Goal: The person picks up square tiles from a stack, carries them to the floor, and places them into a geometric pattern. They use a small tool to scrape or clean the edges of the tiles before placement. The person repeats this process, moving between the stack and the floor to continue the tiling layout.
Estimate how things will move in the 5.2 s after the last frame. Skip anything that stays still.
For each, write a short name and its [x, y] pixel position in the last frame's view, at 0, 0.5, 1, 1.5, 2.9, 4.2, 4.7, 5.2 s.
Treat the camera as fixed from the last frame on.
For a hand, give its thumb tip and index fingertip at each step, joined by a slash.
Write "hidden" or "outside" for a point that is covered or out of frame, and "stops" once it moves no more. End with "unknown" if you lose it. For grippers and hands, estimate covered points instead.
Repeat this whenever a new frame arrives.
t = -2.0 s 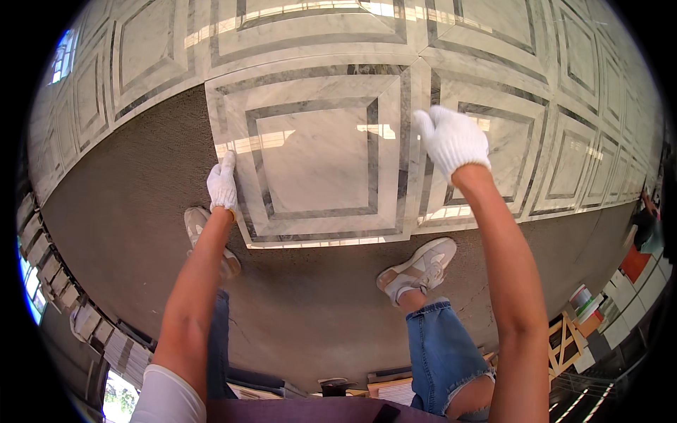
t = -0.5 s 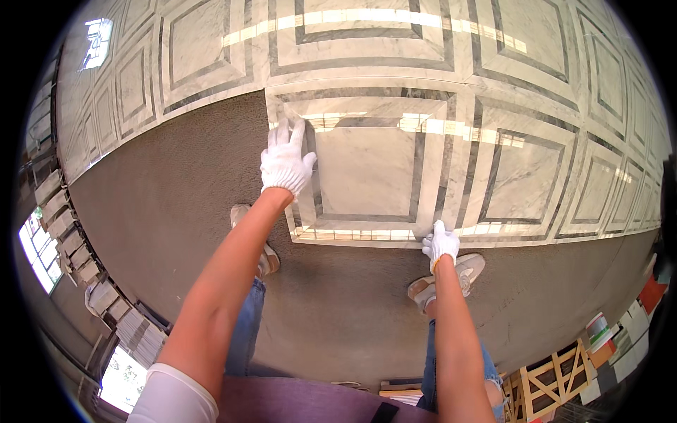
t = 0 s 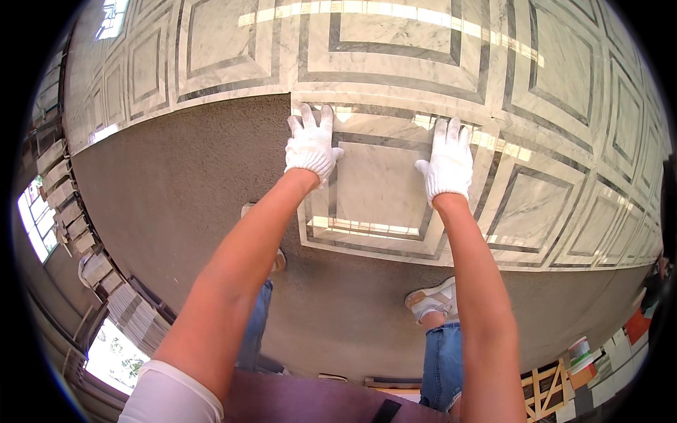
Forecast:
left hand: [338, 152]/[324, 107] [338, 151]/[327, 108] [315, 130]/[290, 115] [318, 136]/[295, 122] [339, 139]/[336, 97] [338, 126]/[334, 89] [339, 136]/[335, 93] [315, 167]/[296, 152]
right hand: [422, 161]/[444, 121] [430, 164]/[444, 121] [457, 154]/[485, 129] [460, 160]/[487, 133] [431, 161]/[453, 120] [440, 144]/[460, 106] [438, 156]/[466, 118] [456, 208]/[476, 192]

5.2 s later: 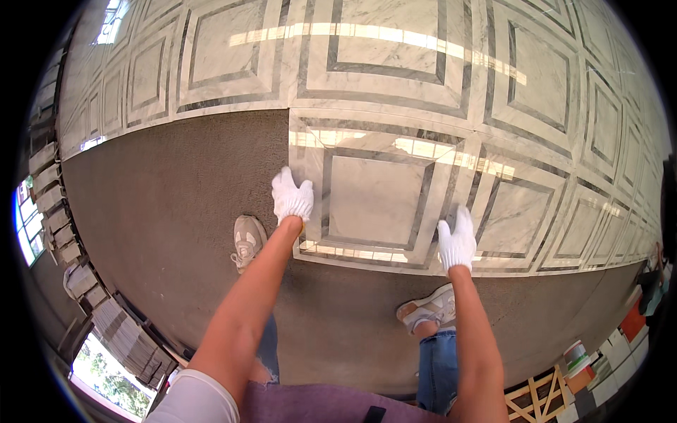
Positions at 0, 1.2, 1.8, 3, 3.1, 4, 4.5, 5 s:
square marble tile with grey borders: [372, 198] [387, 221] [387, 221] hidden hidden hidden hidden hidden
left hand: [305, 183]/[286, 168] outside/[175, 422] outside outside outside outside outside [462, 414]/[468, 409]
right hand: [444, 223]/[463, 206] outside outside outside outside outside outside [423, 422]/[416, 419]

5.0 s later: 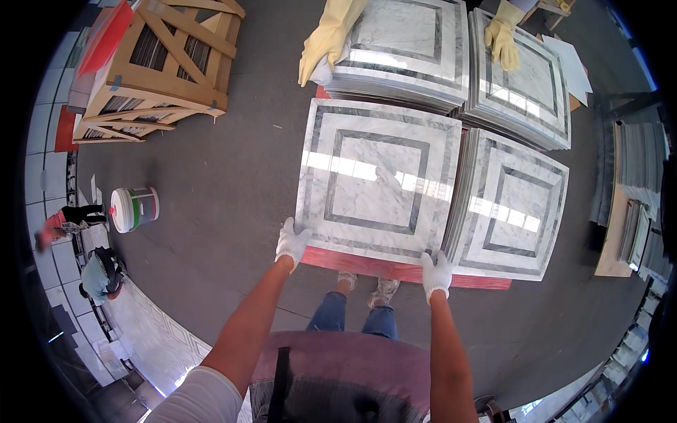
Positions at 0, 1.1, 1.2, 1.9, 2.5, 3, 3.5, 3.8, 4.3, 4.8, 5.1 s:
square marble tile with grey borders: [378, 180] [375, 185] [375, 193] [413, 147] [406, 124] [412, 135] [408, 146] [411, 127] [376, 115] [373, 127] [372, 135]
thin white separator sheet: hidden hidden hidden [422, 159] [373, 208] [409, 158] [357, 220] [332, 258] [565, 269] hidden hidden
left hand: [310, 231]/[294, 221] [276, 216]/[277, 232] [271, 217]/[273, 234] [290, 137]/[273, 100] [286, 107]/[276, 96] [283, 126]/[263, 115] [292, 133]/[288, 123] [291, 113]/[289, 107] [297, 94]/[288, 91] [291, 133]/[288, 123] [302, 137]/[287, 126]
right hand: [425, 255]/[438, 252] [451, 260]/[451, 263] [455, 264]/[455, 267] [561, 163]/[524, 151] [498, 339]/[504, 316] [559, 192]/[508, 201] [457, 264]/[440, 256] [407, 338]/[401, 318] unknown

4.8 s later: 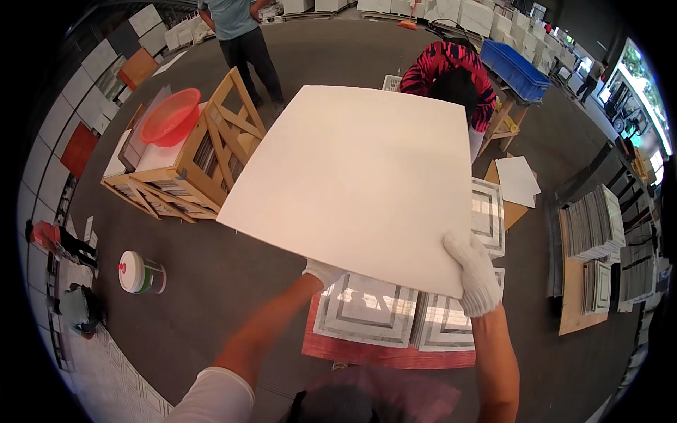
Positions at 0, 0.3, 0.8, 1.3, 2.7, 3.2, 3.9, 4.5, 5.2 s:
square marble tile with grey borders: [384, 267] [383, 271] [386, 274] [377, 282] outside outside outside hidden hidden
thin white separator sheet: [360, 180] [336, 98] [309, 118] [309, 118] [309, 118] [309, 118] hidden hidden hidden
left hand: [343, 267]/[339, 261] [349, 270]/[341, 263] [347, 272]/[341, 264] [323, 264]/[336, 274] outside/[369, 419] outside outside unknown
right hand: [447, 235]/[441, 224] [391, 120]/[369, 145] [431, 279]/[440, 269] [432, 297]/[438, 286] outside outside unknown

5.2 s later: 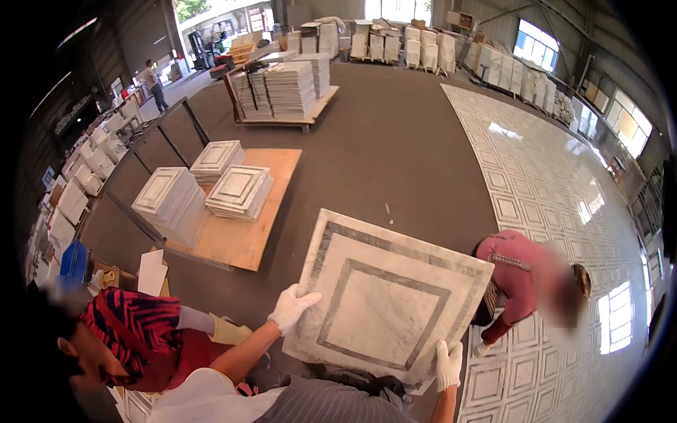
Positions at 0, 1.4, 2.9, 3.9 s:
square marble tile with grey borders: [381, 315] [456, 176] [520, 241] [487, 276]
left hand: [318, 296]/[313, 293] [424, 151]/[421, 154] [515, 204]/[509, 205] [492, 251]/[485, 249]
right hand: [440, 344]/[443, 346] [487, 203]/[487, 216] [525, 275]/[516, 284] [486, 300]/[478, 306]

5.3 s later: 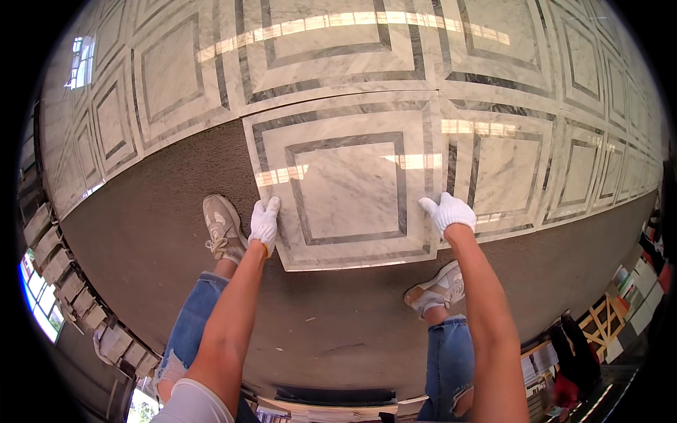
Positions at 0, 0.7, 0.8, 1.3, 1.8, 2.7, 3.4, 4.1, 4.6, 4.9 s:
left hand: [275, 198]/[274, 200] [276, 194]/[264, 203] [275, 196]/[264, 204] [272, 203]/[264, 205] [277, 204]/[265, 207] [296, 151]/[287, 153] [310, 166]/[328, 124] [306, 174]/[328, 120] [310, 154]/[324, 121] [308, 157]/[325, 121]
right hand: [424, 198]/[444, 205] [430, 235]/[439, 220] [427, 235]/[438, 219] [372, 222]/[378, 212] [426, 243]/[422, 245] [394, 236]/[403, 240] [403, 155]/[415, 118] [411, 244]/[410, 250] stops

